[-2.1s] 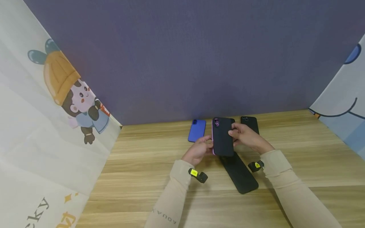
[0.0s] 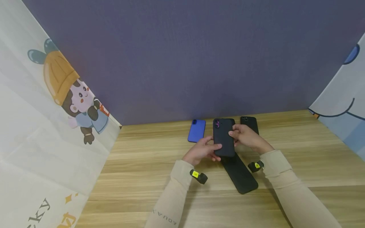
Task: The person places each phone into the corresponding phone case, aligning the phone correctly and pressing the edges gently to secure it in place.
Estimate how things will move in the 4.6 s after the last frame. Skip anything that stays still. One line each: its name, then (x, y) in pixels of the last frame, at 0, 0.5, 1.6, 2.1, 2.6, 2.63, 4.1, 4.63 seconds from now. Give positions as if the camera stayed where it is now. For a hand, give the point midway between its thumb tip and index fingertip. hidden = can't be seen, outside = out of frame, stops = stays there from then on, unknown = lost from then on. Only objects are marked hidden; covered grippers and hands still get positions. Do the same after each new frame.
left hand: (224, 144) (224, 143) (223, 144) (221, 142) (218, 141) (218, 141) (223, 145) (224, 146)
right hand: (231, 132) (231, 134) (231, 134) (229, 138) (226, 142) (226, 142) (233, 125) (234, 126)

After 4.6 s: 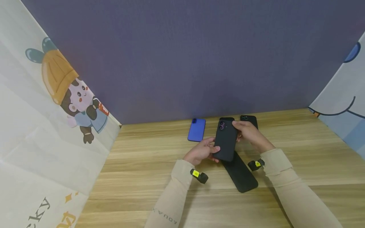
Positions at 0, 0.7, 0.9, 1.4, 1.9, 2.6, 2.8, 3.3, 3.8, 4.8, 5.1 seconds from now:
black phone case: (225, 141) (227, 139) (228, 139) (231, 137) (228, 137) (224, 138) (224, 139) (222, 145) (220, 148) stops
left hand: (224, 145) (225, 144) (226, 143) (230, 142) (228, 142) (223, 142) (220, 139) (214, 134) (212, 133) stops
right hand: (234, 125) (235, 124) (237, 124) (239, 123) (232, 128) (228, 134) (228, 135) (225, 140) (223, 143) stops

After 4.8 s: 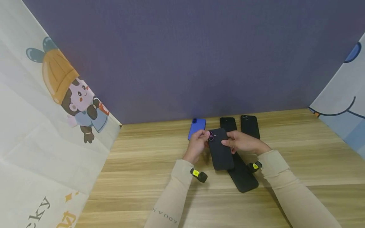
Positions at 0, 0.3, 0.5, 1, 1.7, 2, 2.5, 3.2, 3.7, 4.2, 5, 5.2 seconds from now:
black phone case: (220, 149) (220, 149) (219, 147) (215, 142) (221, 138) (219, 137) (217, 134) (214, 135) stops
left hand: (212, 135) (211, 134) (209, 133) (204, 131) (202, 137) (205, 141) (205, 141) (206, 144) stops
right hand: (224, 144) (224, 143) (228, 142) (228, 147) (228, 142) (227, 141) (226, 139) (225, 140) (223, 140) (228, 138) (232, 142) (235, 145)

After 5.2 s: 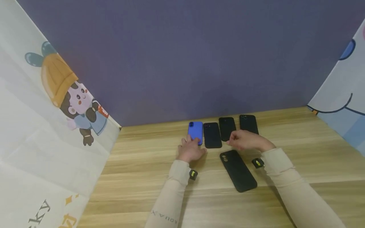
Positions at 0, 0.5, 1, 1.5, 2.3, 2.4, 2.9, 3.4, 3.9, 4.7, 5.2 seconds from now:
blue phone: (195, 134) (195, 134) (196, 132) (196, 132) (194, 136) (193, 136) (191, 136) (190, 135) (193, 133) (202, 131) (204, 130)
black phone case: (238, 170) (238, 170) (236, 171) (236, 171) (234, 170) (233, 169) (232, 169) (230, 157) (222, 131) (225, 130) (225, 129)
left hand: (205, 145) (204, 144) (199, 136) (197, 132) (194, 139) (194, 138) (189, 140) (187, 139) (190, 139) (198, 137) (201, 135)
right hand: (234, 145) (235, 155) (234, 164) (233, 163) (234, 164) (233, 164) (234, 164) (236, 149) (229, 124) (233, 123) (233, 123)

